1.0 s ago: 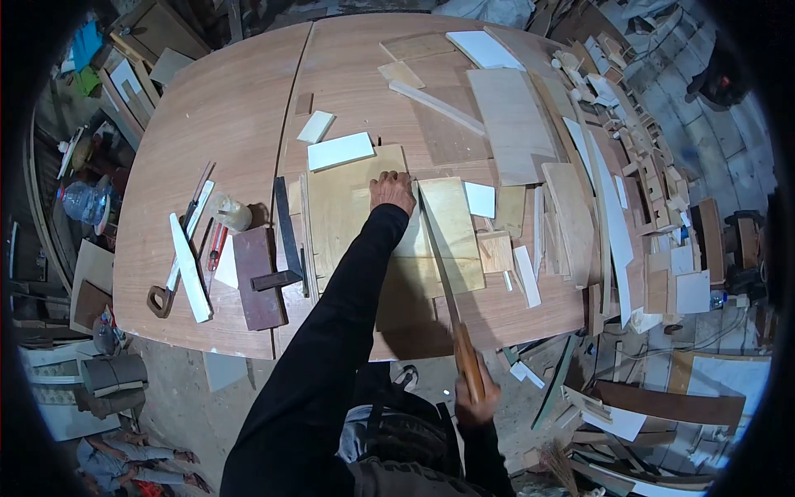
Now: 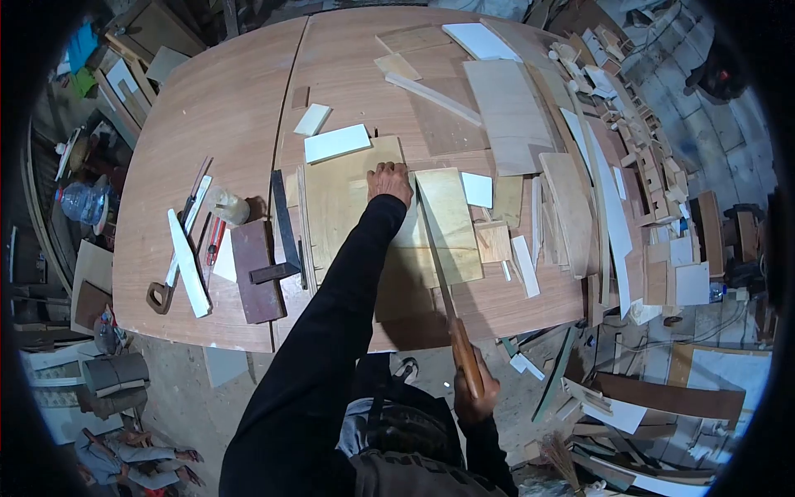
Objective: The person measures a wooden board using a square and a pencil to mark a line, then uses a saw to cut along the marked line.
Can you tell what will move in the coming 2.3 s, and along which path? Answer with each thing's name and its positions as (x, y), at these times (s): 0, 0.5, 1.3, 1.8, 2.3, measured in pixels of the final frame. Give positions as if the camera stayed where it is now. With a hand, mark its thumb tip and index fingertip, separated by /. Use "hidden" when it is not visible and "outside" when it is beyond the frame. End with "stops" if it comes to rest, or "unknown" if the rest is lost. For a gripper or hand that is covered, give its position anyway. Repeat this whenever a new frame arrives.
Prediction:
hand saw with wooden handle: (445, 286) (436, 255) (444, 288) (439, 263) (445, 290)
right hand: (459, 366)/(471, 339) (457, 342)/(462, 315) (458, 365)/(468, 335) (458, 347)/(468, 322) (456, 366)/(467, 340)

